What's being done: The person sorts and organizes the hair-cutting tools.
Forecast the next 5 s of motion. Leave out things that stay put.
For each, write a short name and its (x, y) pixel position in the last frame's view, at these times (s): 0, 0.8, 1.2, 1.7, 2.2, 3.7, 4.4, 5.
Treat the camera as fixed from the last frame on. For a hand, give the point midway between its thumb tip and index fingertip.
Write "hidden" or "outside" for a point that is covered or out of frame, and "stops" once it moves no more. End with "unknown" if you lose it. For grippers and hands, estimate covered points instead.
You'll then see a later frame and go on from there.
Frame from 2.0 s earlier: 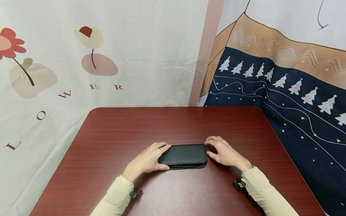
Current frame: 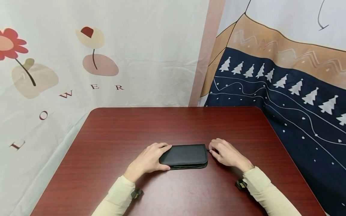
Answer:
right hand: (207, 153) (208, 163) (206, 167) (201, 171) (195, 173) (184, 174) (183, 167) (186, 158)

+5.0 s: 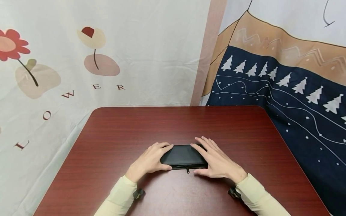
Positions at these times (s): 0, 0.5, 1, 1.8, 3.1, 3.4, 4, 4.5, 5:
left hand: (167, 157) (167, 157) (167, 157) (167, 157) (177, 170) (178, 176) (178, 178) (178, 175) (179, 172)

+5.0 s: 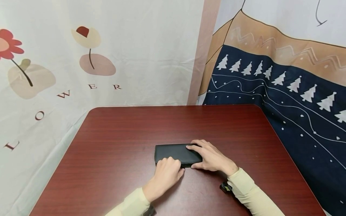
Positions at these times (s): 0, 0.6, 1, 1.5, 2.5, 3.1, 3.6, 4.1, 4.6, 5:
left hand: (175, 172) (176, 168) (173, 171) (170, 172) (156, 173) (146, 172) (143, 168) (143, 166) (143, 160) (142, 161)

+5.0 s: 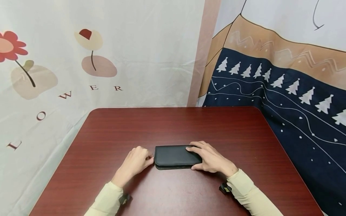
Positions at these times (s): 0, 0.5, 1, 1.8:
left hand: (143, 161) (142, 158) (141, 154) (144, 151)

